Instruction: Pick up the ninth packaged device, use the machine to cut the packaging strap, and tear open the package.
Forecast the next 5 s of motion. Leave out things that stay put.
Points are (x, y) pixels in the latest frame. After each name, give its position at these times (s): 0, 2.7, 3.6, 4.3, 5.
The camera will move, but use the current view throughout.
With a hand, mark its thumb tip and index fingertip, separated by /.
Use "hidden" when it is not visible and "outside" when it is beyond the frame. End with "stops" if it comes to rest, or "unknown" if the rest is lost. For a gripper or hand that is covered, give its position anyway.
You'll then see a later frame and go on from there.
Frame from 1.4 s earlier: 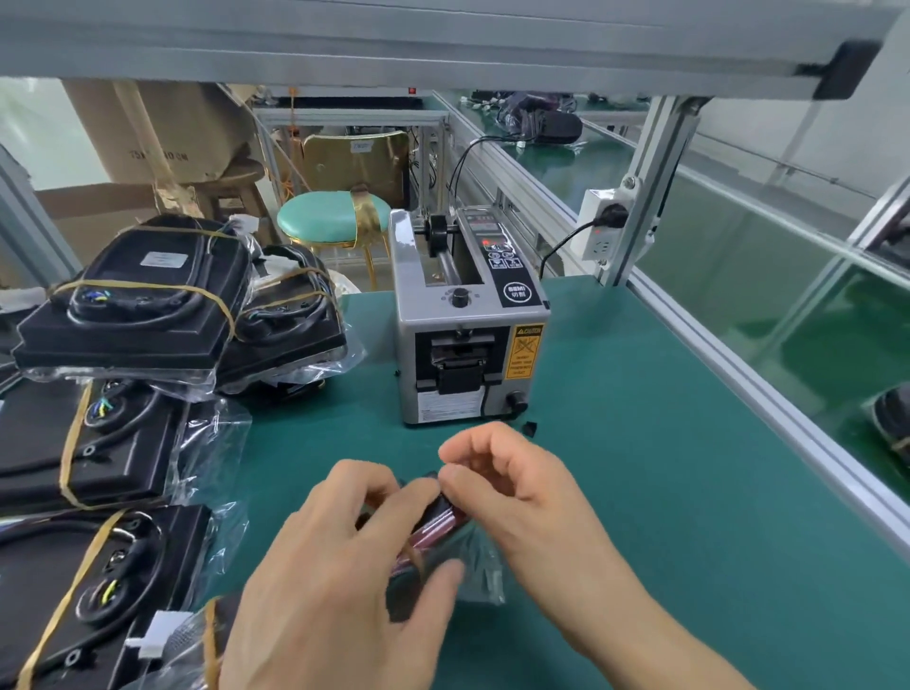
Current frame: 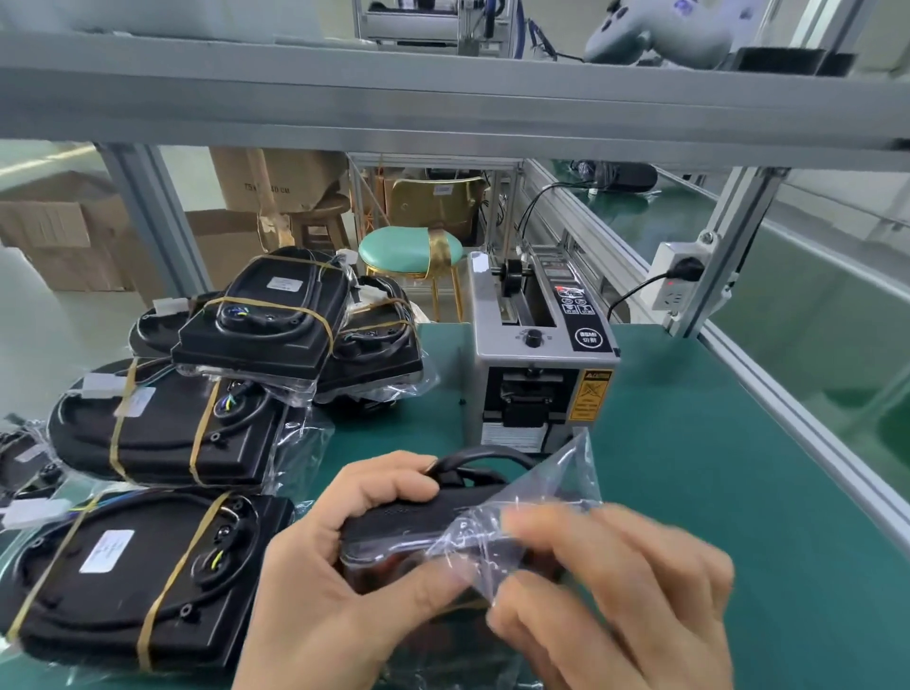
bagged black and red device with rubber bands: (448, 548) (399, 518) (386, 506) (393, 510) (403, 514)
left hand: (516, 631)/(460, 504) (437, 557)/(411, 483) (440, 531)/(396, 490) (455, 525)/(437, 495) (454, 527)/(423, 511)
right hand: (499, 569)/(495, 599) (534, 392)/(558, 403) (427, 477)/(399, 475) (420, 495)/(417, 506) (430, 463)/(445, 429)

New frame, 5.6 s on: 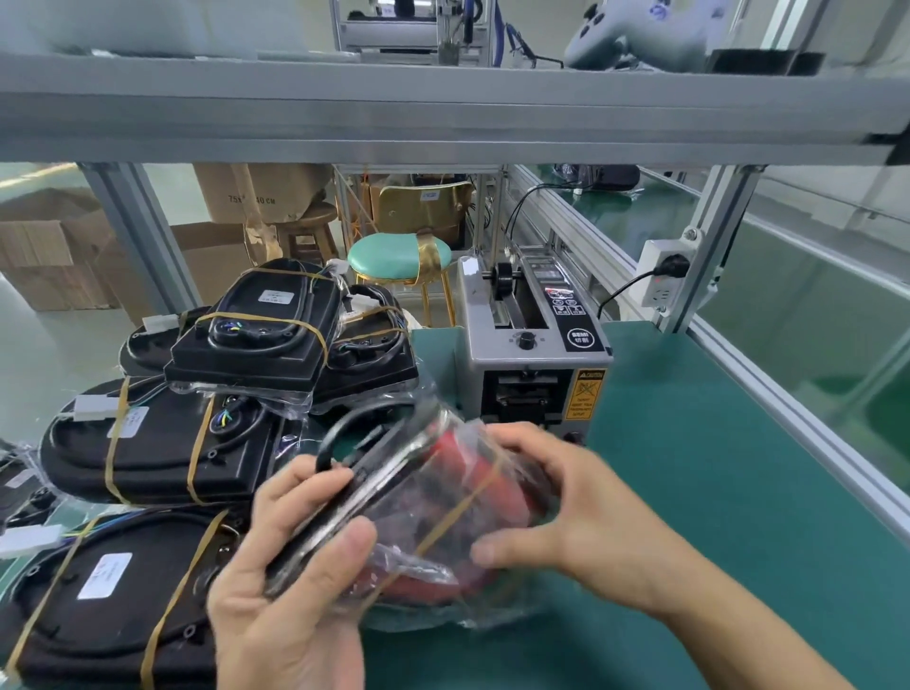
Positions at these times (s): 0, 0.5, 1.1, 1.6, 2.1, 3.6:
bagged black and red device with rubber bands: (412, 509) (453, 525) (460, 531) (441, 532) (441, 536) (432, 555)
left hand: (401, 576)/(353, 482) (427, 561)/(381, 513) (415, 588)/(394, 509) (410, 598)/(374, 540) (429, 588)/(386, 530) (432, 599)/(405, 562)
right hand: (467, 579)/(452, 443) (480, 558)/(457, 455) (547, 393)/(546, 394) (527, 395)/(552, 403) (482, 455)/(472, 465) (415, 559)/(411, 564)

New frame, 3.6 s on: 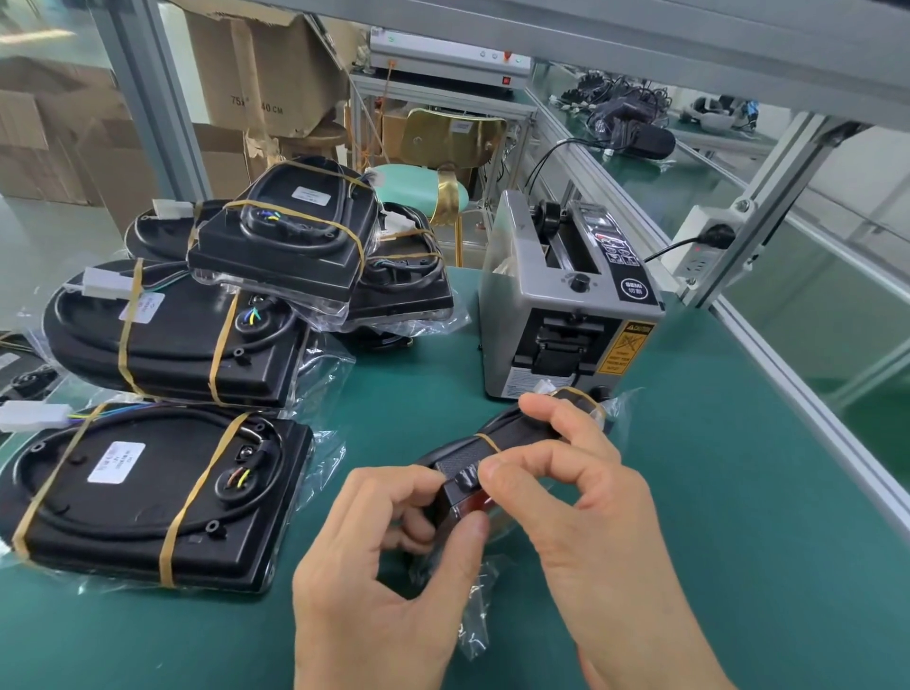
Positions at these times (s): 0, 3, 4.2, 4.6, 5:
bagged black and red device with rubber bands: (495, 477) (512, 463) (516, 470) stops
left hand: (494, 519)/(466, 480) (517, 485)/(527, 481) (519, 480)/(514, 475) (525, 523)/(536, 463) (511, 532)/(519, 449)
right hand: (477, 478)/(472, 483) (570, 338)/(589, 345) (538, 432)/(539, 454) (536, 443)/(543, 456) (538, 441)/(549, 458)

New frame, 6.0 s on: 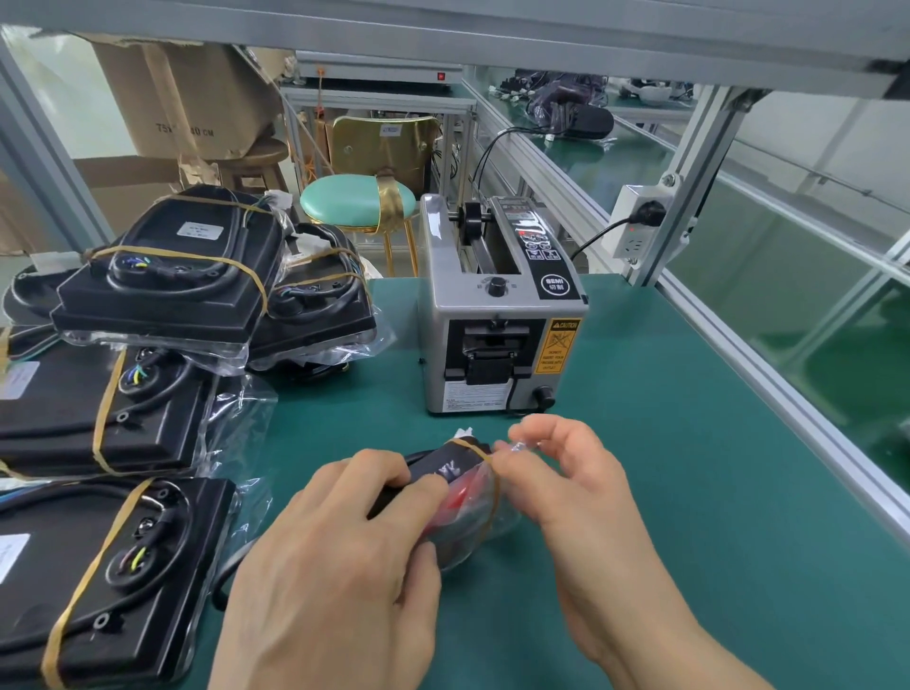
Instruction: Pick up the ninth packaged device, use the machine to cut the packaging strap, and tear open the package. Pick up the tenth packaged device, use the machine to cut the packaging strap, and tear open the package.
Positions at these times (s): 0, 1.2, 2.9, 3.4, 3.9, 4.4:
bagged black and red device with rubber bands: (434, 509) hidden (505, 421) (563, 429) (627, 438) (627, 438)
left hand: (431, 546)/(451, 496) (454, 533)/(425, 397) (393, 517)/(350, 459) unknown
right hand: (478, 461)/(491, 437) (496, 542)/(498, 431) outside outside outside (892, 422)/(895, 416)

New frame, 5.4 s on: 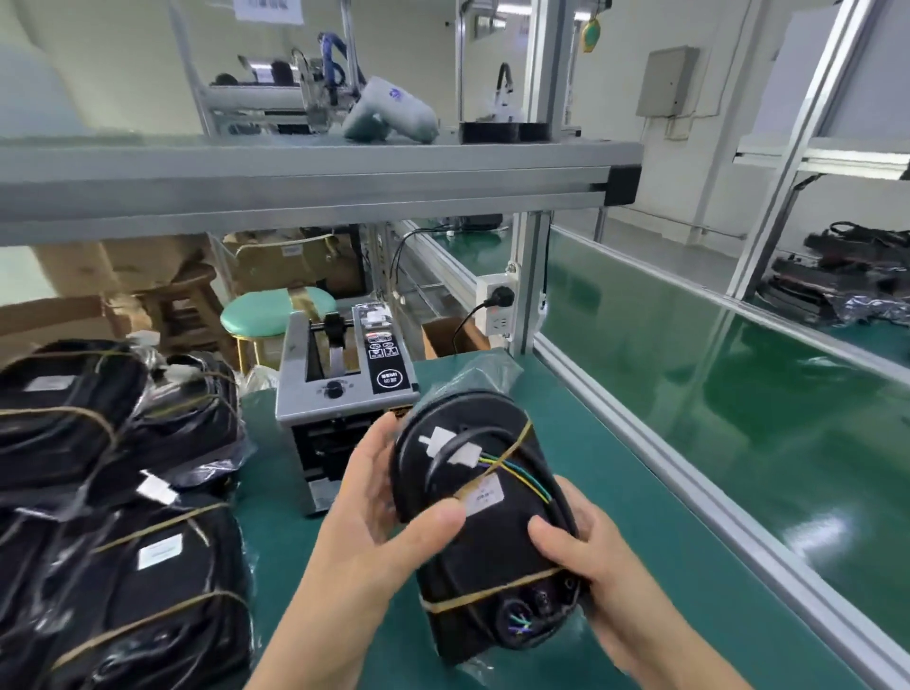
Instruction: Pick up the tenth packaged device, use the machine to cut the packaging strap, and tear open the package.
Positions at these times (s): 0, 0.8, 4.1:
bagged black and red device with rubber bands: (483, 526) (317, 552) (238, 611)
left hand: (468, 529)/(410, 410) (374, 576)/(342, 504) (259, 586)/(272, 608)
right hand: (520, 530)/(505, 482) (309, 661)/(322, 522) (333, 437)/(349, 441)

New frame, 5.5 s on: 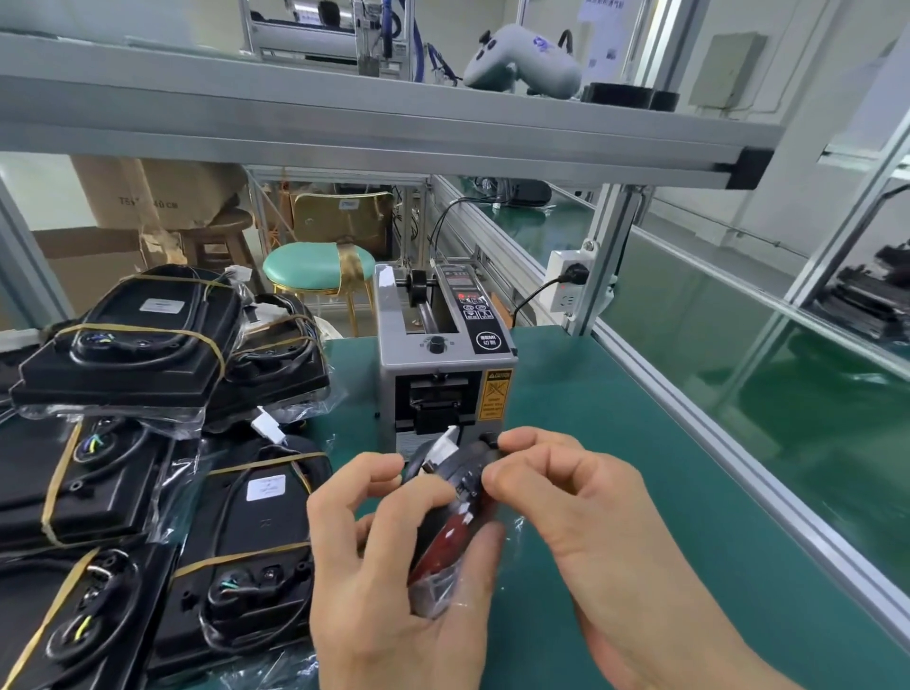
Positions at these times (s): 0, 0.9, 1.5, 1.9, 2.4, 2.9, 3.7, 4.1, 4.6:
bagged black and red device with rubber bands: (448, 519) (444, 517) (448, 518) (447, 519) (439, 511) (439, 545) hidden hidden (398, 551)
left hand: (516, 529)/(483, 499) (525, 519)/(484, 481) (528, 522)/(486, 486) (514, 521)/(497, 500) (491, 512)/(449, 428) (407, 576)/(415, 556) unknown
right hand: (481, 480)/(478, 501) (476, 490)/(463, 506) (471, 483)/(474, 505) (492, 477)/(495, 457) (475, 496)/(469, 410) (465, 587)/(440, 508) (463, 409)/(471, 420) (432, 398)/(454, 403) (415, 490)/(431, 507)

